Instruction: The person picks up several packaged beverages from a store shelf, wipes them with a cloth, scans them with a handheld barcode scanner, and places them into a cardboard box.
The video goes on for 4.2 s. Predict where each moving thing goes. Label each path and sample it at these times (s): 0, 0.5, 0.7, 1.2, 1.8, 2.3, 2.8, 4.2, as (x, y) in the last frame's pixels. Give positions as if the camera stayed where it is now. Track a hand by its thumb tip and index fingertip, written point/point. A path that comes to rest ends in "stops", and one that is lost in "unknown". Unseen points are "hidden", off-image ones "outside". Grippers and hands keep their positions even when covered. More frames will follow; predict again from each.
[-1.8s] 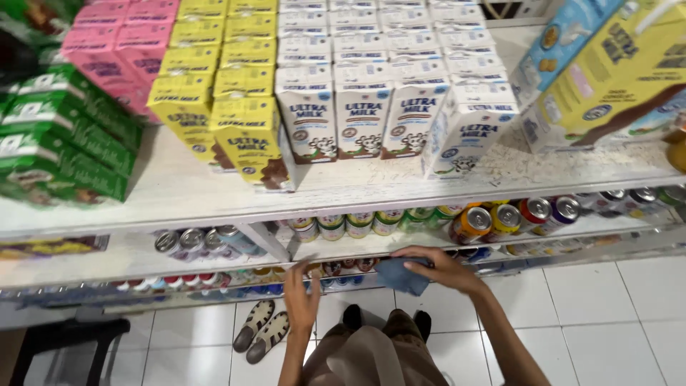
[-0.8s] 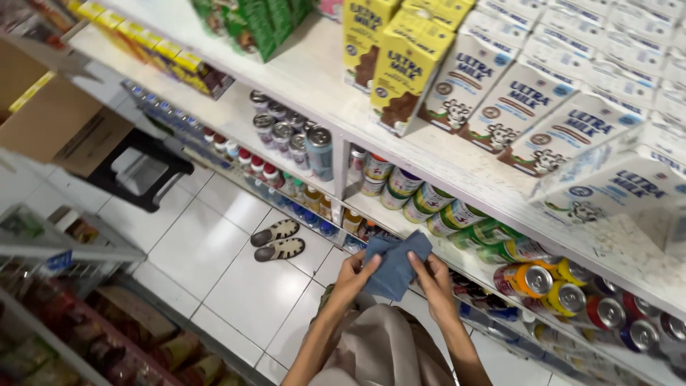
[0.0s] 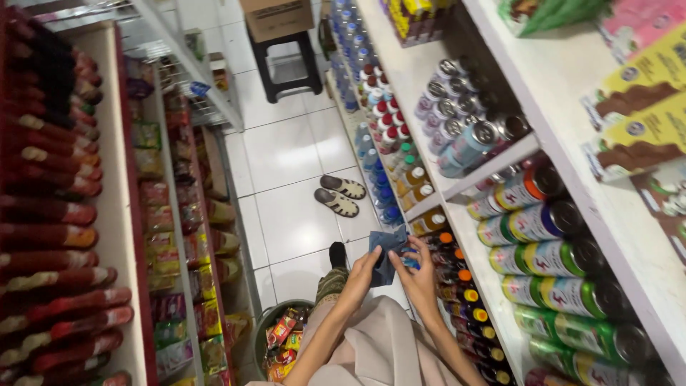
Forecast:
blue cloth: (387, 253) (351, 202) (335, 181) (299, 167) (285, 155) (316, 154) (379, 158) (382, 94)
left hand: (377, 250)/(390, 253) (329, 202)/(344, 199) (327, 184)/(346, 182) (295, 165)/(305, 169) (288, 161)/(295, 163) (314, 157)/(321, 158) (360, 154)/(358, 150) (325, 84)/(327, 90)
right hand: (391, 256)/(407, 237) (372, 203)/(376, 189) (336, 186)/(338, 165) (299, 187)/(296, 165) (289, 172)/(282, 151) (322, 158)/(333, 135) (380, 163)/(379, 167) (377, 88)/(396, 69)

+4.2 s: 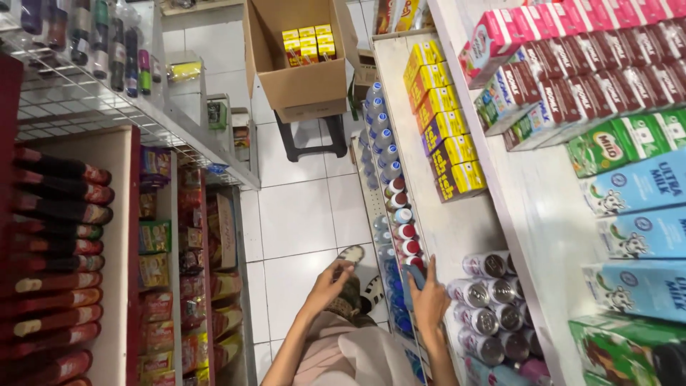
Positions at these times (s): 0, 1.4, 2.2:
blue cloth: (414, 281) (311, 78) (298, 87)
open cardboard box: (300, 59) outside (263, 6)
black plastic stool: (312, 133) (299, 141) hidden
left hand: (351, 268)/(352, 264) (279, 139)/(298, 136) unknown
right hand: (409, 272)/(434, 255) (300, 79)/(308, 69) (287, 88)/(295, 80)

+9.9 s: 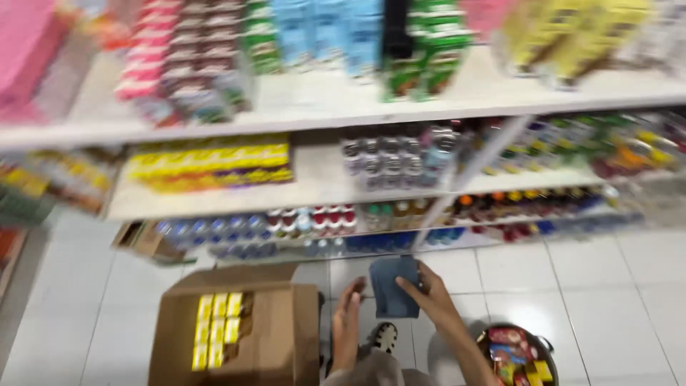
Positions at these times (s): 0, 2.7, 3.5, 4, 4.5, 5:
blue cloth: (394, 286) (356, 329) (338, 374) (352, 356) (485, 321) outside
maroon and yellow Teh Kotak carton: (239, 305) (239, 305) (223, 344) (244, 343) (341, 311) (538, 361)
left hand: (363, 295)/(367, 285) (349, 329)/(350, 316) (225, 334)/(224, 339) (245, 346)/(234, 349) (342, 314)/(338, 297) (564, 354)/(566, 322)

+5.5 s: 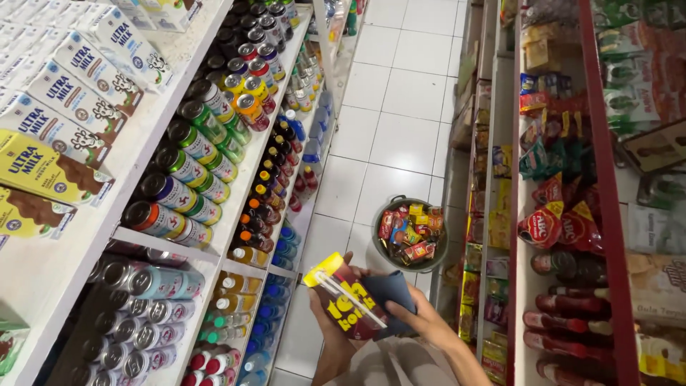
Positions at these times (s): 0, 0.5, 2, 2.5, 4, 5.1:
blue cloth: (390, 299) (349, 259) (296, 339) outside outside (260, 372)
maroon and yellow Teh Kotak carton: (346, 297) (328, 292) outside outside outside outside
left hand: (307, 288)/(346, 256) (295, 284)/(328, 259) outside outside outside outside
right hand: (390, 305)/(382, 283) (357, 275)/(334, 241) (295, 331)/(283, 324) outside outside outside/(245, 375)

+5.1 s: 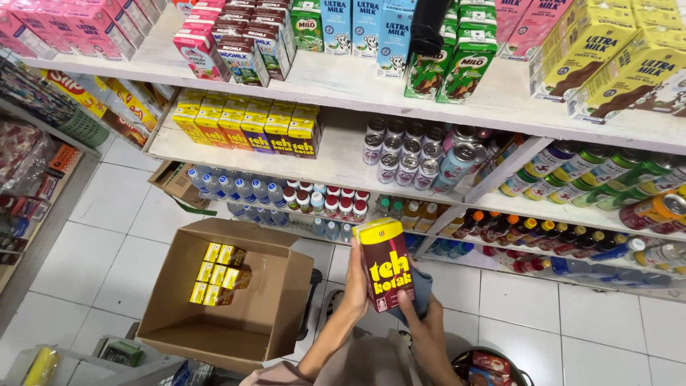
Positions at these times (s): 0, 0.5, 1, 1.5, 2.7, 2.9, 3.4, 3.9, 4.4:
blue cloth: (416, 296) (432, 262) (386, 305) (397, 301) (422, 289) (385, 305) (448, 308) (430, 309) (446, 330)
maroon and yellow Teh Kotak carton: (386, 265) (385, 276) (362, 261) (367, 263) (375, 270) (378, 268) (365, 272) (404, 311) (414, 289)
left hand: (354, 243)/(384, 234) (368, 251)/(387, 246) (342, 240)/(361, 230) (343, 243)/(377, 231) (346, 242)/(375, 247) (361, 247)/(382, 252) (339, 250)/(365, 243) (424, 325)/(405, 274) (422, 307)/(403, 254)
right hand: (403, 295)/(407, 279) (423, 269)/(429, 236) (395, 328)/(380, 285) (375, 310)/(401, 271) (421, 298)/(401, 268) (384, 308)/(367, 294) (452, 310)/(435, 295) (425, 307)/(418, 273) (440, 334)/(431, 311)

